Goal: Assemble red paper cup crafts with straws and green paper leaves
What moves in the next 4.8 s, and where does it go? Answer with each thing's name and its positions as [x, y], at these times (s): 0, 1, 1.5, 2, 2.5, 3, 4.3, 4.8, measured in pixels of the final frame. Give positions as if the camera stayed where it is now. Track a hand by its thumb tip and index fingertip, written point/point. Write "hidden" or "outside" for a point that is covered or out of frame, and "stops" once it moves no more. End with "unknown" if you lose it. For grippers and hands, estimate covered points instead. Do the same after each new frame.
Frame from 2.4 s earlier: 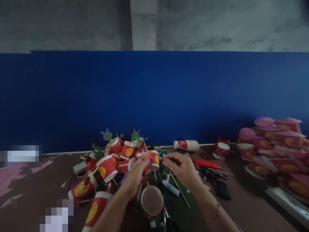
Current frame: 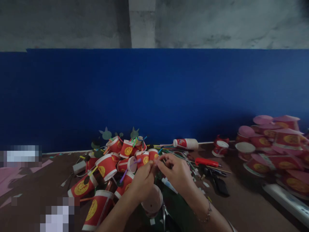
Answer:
small roll of clear tape: [157, 169] [158, 165] [161, 171] [164, 170] [162, 170] [159, 170] [156, 161] [157, 162]
bundle of orange bendy straws: [154, 168] [153, 159] [153, 163] [157, 169] [162, 182] [160, 184] [147, 163] [149, 162]
left hand: [158, 163]/[160, 171] [152, 157]/[151, 171] [155, 160]/[153, 174] [158, 164]/[156, 179] [168, 180]/[161, 197] [166, 180]/[164, 192] [151, 157]/[150, 167] [153, 157]/[150, 168]
right hand: [158, 160]/[160, 159] [162, 153]/[159, 159] [157, 170]/[153, 166] [161, 165]/[158, 168] [164, 168]/[153, 162] [158, 170]/[153, 163] [156, 165]/[154, 155] [157, 163]/[157, 160]

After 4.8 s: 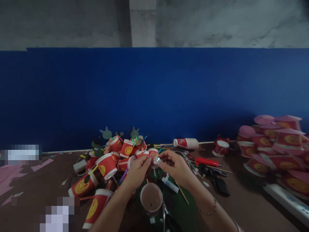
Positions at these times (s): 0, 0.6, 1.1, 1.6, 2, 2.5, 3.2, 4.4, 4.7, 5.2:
bundle of orange bendy straws: [149, 161] [153, 161] [160, 171] [160, 171] [162, 175] [161, 176] [156, 168] [144, 165] [139, 178] [142, 164]
left hand: [153, 156]/[150, 168] [155, 158]/[154, 167] [163, 169]/[159, 182] [163, 169]/[159, 181] [166, 176]/[164, 187] [167, 176]/[163, 188] [163, 169]/[160, 178] [151, 155]/[150, 164] [151, 155]/[150, 160] [150, 154]/[148, 156]
right hand: [157, 163]/[157, 159] [160, 163]/[156, 156] [161, 172]/[154, 156] [161, 172]/[154, 154] [163, 166]/[154, 157] [157, 167]/[155, 156] [158, 161]/[155, 153] [159, 167]/[158, 160] [158, 167]/[157, 161] [159, 167]/[156, 162]

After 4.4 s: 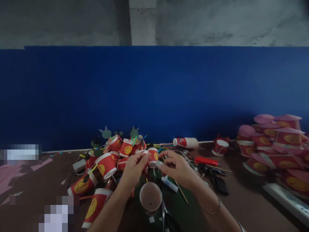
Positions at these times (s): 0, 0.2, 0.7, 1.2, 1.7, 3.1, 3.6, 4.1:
bundle of orange bendy straws: [143, 164] [138, 177] [141, 164] [146, 164] [144, 163] [158, 178] [156, 184] [156, 176]
left hand: [151, 154]/[150, 163] [150, 154]/[150, 159] [150, 154]/[148, 155] [149, 161]/[151, 165] [152, 156]/[150, 163] [166, 180]/[157, 187] [166, 186]/[158, 196] [167, 180]/[159, 185]
right hand: [158, 166]/[158, 160] [158, 167]/[156, 161] [159, 167]/[156, 162] [158, 166]/[156, 158] [161, 165]/[158, 157] [158, 163]/[154, 159] [157, 158]/[154, 156] [159, 158]/[156, 152]

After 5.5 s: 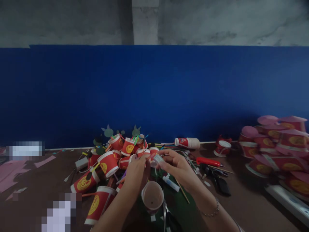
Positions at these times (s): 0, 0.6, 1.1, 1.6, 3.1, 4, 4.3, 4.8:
red paper cup with a hole in its base: [153, 197] [153, 197] [153, 197] [153, 197] [153, 197] [153, 197] [153, 197] [137, 226]
small roll of clear tape: [158, 160] [158, 162] [155, 165] [152, 166] [154, 175] [150, 207] stops
bundle of orange bendy straws: [147, 160] [147, 158] [145, 159] [144, 160] [148, 166] [144, 157] [140, 157] [136, 162]
black-handled scissors: [166, 215] [166, 215] [166, 215] [165, 207] [173, 171] [166, 183] [161, 188] [163, 192]
left hand: [148, 161]/[151, 158] [154, 155]/[154, 161] [151, 157]/[149, 161] [152, 160]/[149, 162] [154, 168]/[154, 170] [152, 156]/[148, 158] [150, 155]/[145, 155] [144, 150]/[143, 146]
right hand: [158, 162]/[156, 154] [157, 167]/[155, 157] [166, 177]/[161, 174] [175, 217]/[161, 197] [181, 175]/[169, 170] [173, 190]/[166, 178] [167, 195]/[163, 185] [147, 230]/[139, 184]

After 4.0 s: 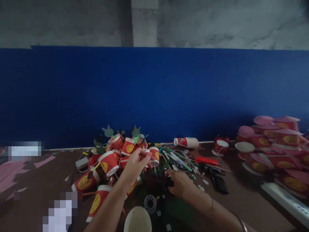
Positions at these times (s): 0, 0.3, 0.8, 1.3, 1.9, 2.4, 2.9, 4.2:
red paper cup with a hole in its base: [138, 221] [138, 221] [138, 222] [153, 177] [155, 181] stops
bundle of orange bendy straws: [144, 155] [141, 156] [137, 161] [133, 163] [148, 161] [160, 152] [167, 163] [152, 153]
black-handled scissors: [165, 182] [161, 186] [163, 190] [166, 195] stops
left hand: [152, 155]/[148, 157] [150, 154]/[146, 154] [145, 149]/[143, 145] [139, 147]/[137, 144] [154, 148]/[150, 146] [156, 162]/[153, 155] [151, 152]/[149, 153] [149, 150]/[151, 151]
right hand: [172, 188]/[166, 177] [167, 193]/[162, 184] [148, 226]/[140, 182] [154, 188]/[150, 163] [151, 158]/[148, 152] [161, 146]/[159, 145] [163, 158]/[160, 156] [156, 162]/[158, 162]

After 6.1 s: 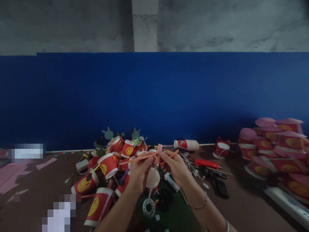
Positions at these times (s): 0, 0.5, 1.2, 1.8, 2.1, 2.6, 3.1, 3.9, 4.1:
bundle of orange bendy straws: [159, 154] [158, 155] [159, 155] [158, 160] [160, 160] [166, 154] [167, 159] [161, 167] [160, 168]
left hand: [153, 158]/[152, 153] [152, 157]/[152, 158] [152, 156]/[154, 160] [157, 166]/[156, 174] [161, 170]/[159, 180] [161, 193]/[152, 162] [160, 179]/[143, 156] [160, 191]/[146, 166] [160, 192]/[146, 167]
right hand: [159, 151]/[160, 161] [158, 152]/[159, 161] [158, 153]/[160, 161] [156, 159]/[157, 164] [153, 161]/[158, 167] [162, 149]/[162, 154] [162, 160]/[164, 165] [156, 171]/[156, 176] [154, 172]/[155, 178]

